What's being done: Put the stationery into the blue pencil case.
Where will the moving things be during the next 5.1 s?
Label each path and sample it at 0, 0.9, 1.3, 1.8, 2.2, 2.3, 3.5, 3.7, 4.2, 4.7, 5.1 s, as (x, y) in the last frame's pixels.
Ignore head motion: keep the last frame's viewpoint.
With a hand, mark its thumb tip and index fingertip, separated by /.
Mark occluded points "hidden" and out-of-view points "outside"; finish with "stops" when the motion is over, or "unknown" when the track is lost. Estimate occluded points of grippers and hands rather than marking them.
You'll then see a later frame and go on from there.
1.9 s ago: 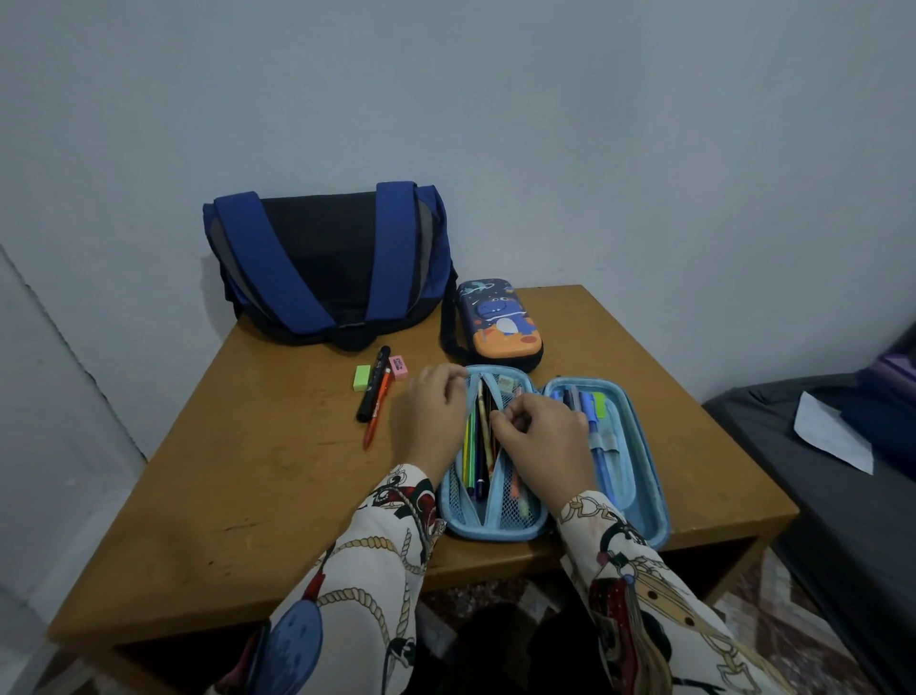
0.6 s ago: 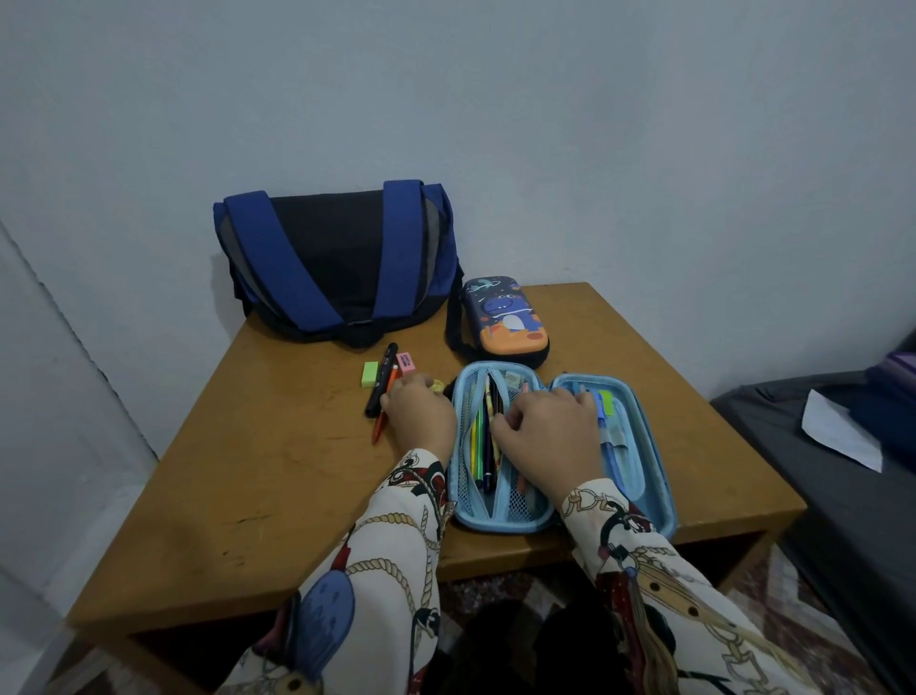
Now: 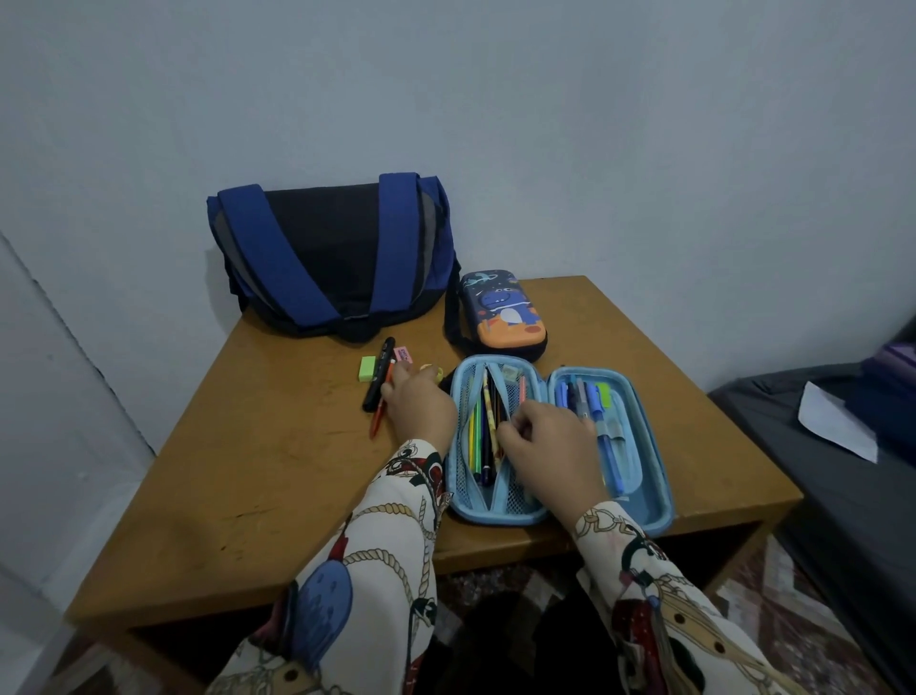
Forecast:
yellow pencil sharpener: (432, 373) (481, 453) (487, 476) (486, 483) (482, 492) stops
left hand: (420, 395)/(431, 363) (489, 461)/(488, 437) (485, 470)/(503, 450) (484, 476)/(499, 465) (489, 480)/(506, 471) (492, 483)/(506, 466) (485, 448)/(485, 431) (489, 450)/(495, 420) (486, 442)/(481, 414) (495, 450)/(499, 421) (497, 450)/(487, 403)
right hand: (509, 415)/(516, 436) (506, 414)/(512, 435) (508, 411)/(513, 435) (506, 413)/(514, 436) (503, 411)/(512, 436) (503, 410)/(512, 437) (502, 406)/(510, 438) (500, 419)/(505, 436) (501, 427)/(512, 426) (507, 427)/(510, 418) (507, 428)/(509, 414)

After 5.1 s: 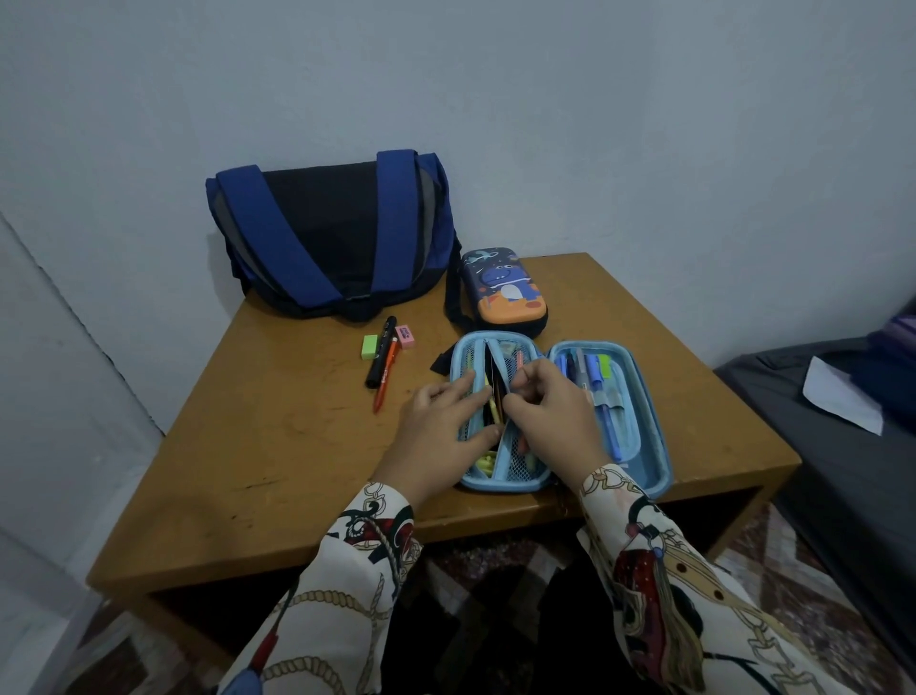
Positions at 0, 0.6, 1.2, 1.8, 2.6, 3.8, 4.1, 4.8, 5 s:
left hand: (497, 421)/(488, 376) (485, 410)/(480, 368) (466, 402)/(476, 388) (451, 365)/(456, 388) (455, 366)/(457, 383) (434, 364)/(443, 387) stops
right hand: (507, 398)/(509, 384) (507, 399)/(512, 393) (498, 394)/(492, 393) (499, 368)/(489, 378) (484, 333)/(496, 352) (471, 365)/(488, 363) (478, 387)/(492, 379) (480, 429)/(494, 431) (476, 438)/(492, 431)

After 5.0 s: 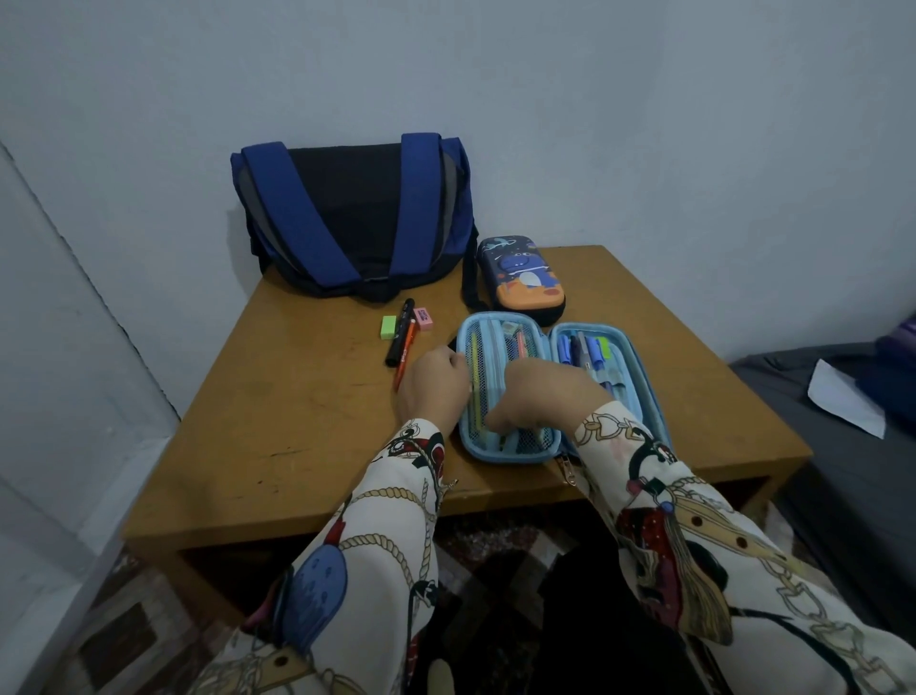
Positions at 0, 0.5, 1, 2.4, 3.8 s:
red pen: (404, 355) (404, 355) (404, 355) hidden (607, 388)
left hand: (453, 347)/(459, 373) (455, 346)/(460, 372) (449, 347)/(460, 362) (422, 329)/(419, 340) (607, 360)/(594, 329)
right hand: (497, 417)/(514, 411) (526, 387)/(538, 393) (625, 357)/(622, 347) (623, 356)/(616, 349) (617, 358)/(605, 356)

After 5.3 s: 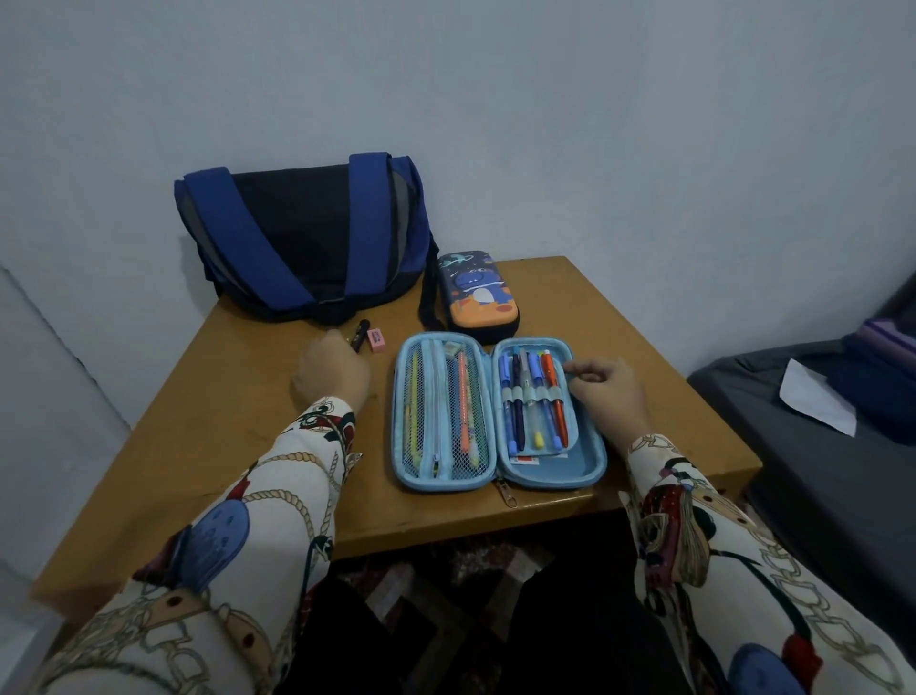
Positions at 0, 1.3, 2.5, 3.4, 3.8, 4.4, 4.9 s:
black marker: (358, 338) (544, 316) (571, 377) stops
left hand: (346, 357)/(344, 350) (528, 275)/(520, 268) (572, 329)/(566, 327) (505, 314)/(512, 316) (380, 315)/(386, 312) (428, 314)/(446, 307) (499, 336)/(520, 345)
right hand: (564, 381)/(557, 374) (581, 369)/(567, 357) (585, 366)/(575, 350) (572, 368)/(569, 357) stops

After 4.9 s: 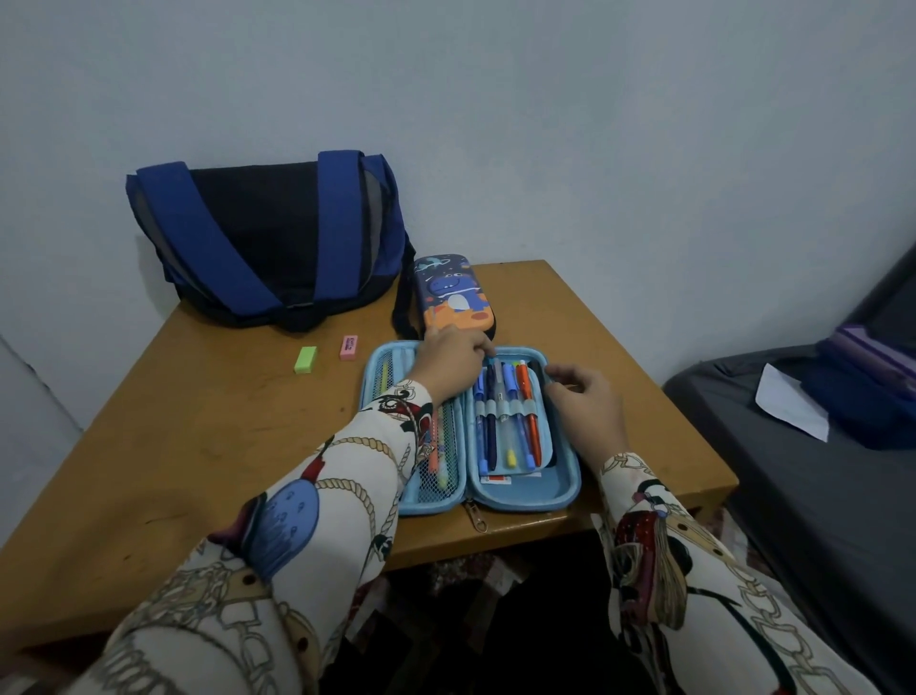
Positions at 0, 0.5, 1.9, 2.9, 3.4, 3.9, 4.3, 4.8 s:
left hand: (473, 345)/(496, 354) (493, 335)/(499, 351) (517, 356)/(515, 354) (516, 366)/(521, 358) (516, 368)/(512, 360) (525, 372)/(518, 361) stops
right hand: (547, 378)/(544, 367) (547, 378)/(544, 368) (545, 380)/(542, 369) (520, 375)/(522, 371) (522, 381)/(532, 394) (525, 373)/(536, 391) (525, 375)/(535, 392) (526, 373)/(524, 369)

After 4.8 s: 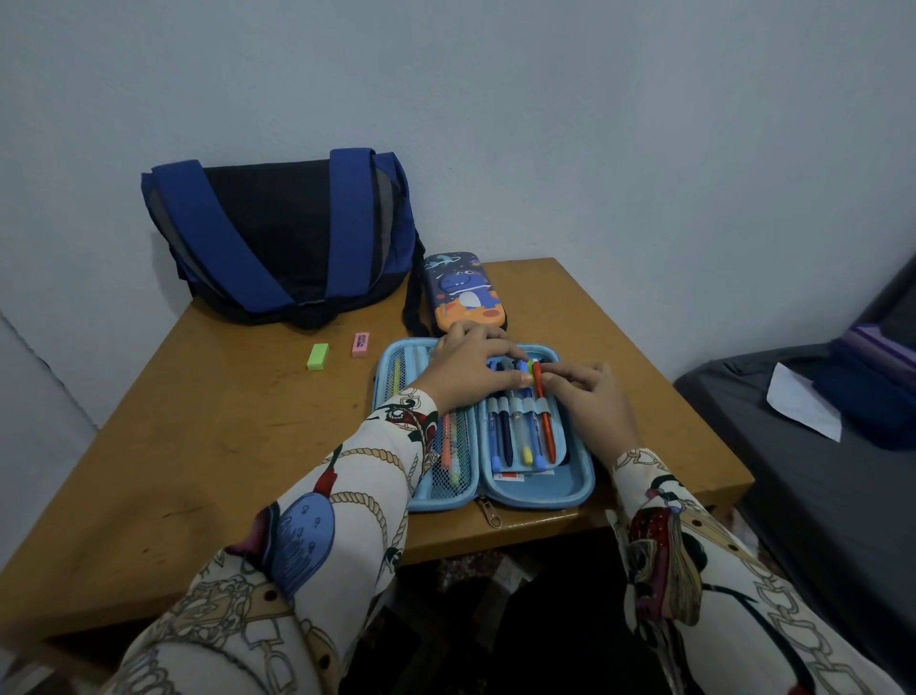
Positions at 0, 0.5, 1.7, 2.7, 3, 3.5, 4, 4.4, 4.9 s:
pink eraser: (361, 344) (361, 344) (361, 344) hidden hidden (504, 334) (509, 353) (510, 356) (518, 358)
left hand: (532, 372)/(528, 354) (501, 344)/(506, 349) (497, 359)/(501, 361) (356, 338)/(366, 329) (361, 331)/(361, 324) (483, 336)/(499, 326) (485, 351)/(503, 346) (493, 357)/(502, 354) (481, 347)/(511, 348)

